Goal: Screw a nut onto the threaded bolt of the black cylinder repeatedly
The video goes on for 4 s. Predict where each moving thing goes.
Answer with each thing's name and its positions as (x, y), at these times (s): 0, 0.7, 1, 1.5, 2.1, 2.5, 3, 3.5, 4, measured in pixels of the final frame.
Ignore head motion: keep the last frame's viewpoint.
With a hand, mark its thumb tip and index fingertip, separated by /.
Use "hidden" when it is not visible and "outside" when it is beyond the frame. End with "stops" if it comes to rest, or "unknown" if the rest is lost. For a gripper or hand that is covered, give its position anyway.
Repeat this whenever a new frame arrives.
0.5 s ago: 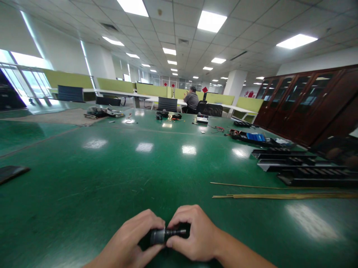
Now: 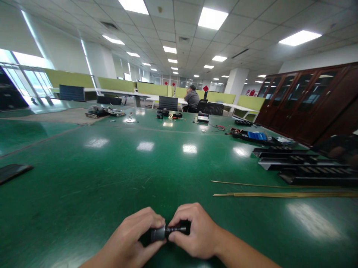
black cylinder with threaded bolt: (163, 233) (162, 233) (161, 233) (161, 230) (159, 228) (159, 227) (158, 223) (157, 223) (156, 221)
left hand: (159, 238)/(164, 230) (158, 237)/(162, 229) (158, 235)/(163, 228) (156, 235)/(161, 228) (155, 232)/(161, 225) (154, 230)/(159, 223) (153, 227)/(159, 221) (153, 226)/(159, 219) (151, 225)/(156, 217)
right hand: (171, 239)/(169, 233) (172, 239)/(170, 233) (170, 240)/(171, 232) (171, 236)/(172, 230) (172, 233)/(173, 229) (173, 231)/(174, 227) (175, 228)/(176, 225) (177, 227)/(178, 224) (178, 224)/(179, 222)

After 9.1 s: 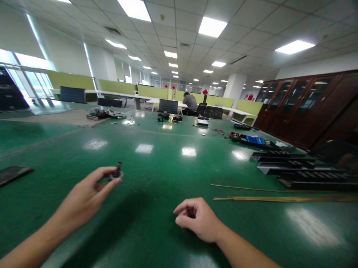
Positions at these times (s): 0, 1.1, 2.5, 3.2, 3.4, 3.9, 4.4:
black cylinder with threaded bolt: (116, 174) (167, 220) (167, 224) stops
left hand: (120, 179)/(119, 170) (165, 229)/(170, 216) (165, 231)/(169, 219) (165, 230)/(168, 218) stops
right hand: (176, 221)/(175, 214) (172, 230)/(170, 219) (173, 229)/(172, 225) (173, 228)/(173, 225) stops

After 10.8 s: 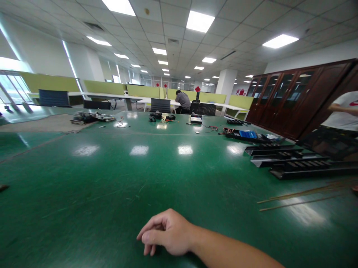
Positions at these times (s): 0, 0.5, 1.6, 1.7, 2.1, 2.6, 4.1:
black cylinder with threaded bolt: hidden (112, 184) (147, 219) stops
right hand: (140, 240)/(138, 242) (157, 216)/(157, 203) (157, 227)/(153, 217) (156, 227)/(152, 217) (152, 224)/(150, 220) (153, 224)/(151, 220) (153, 222)/(155, 219)

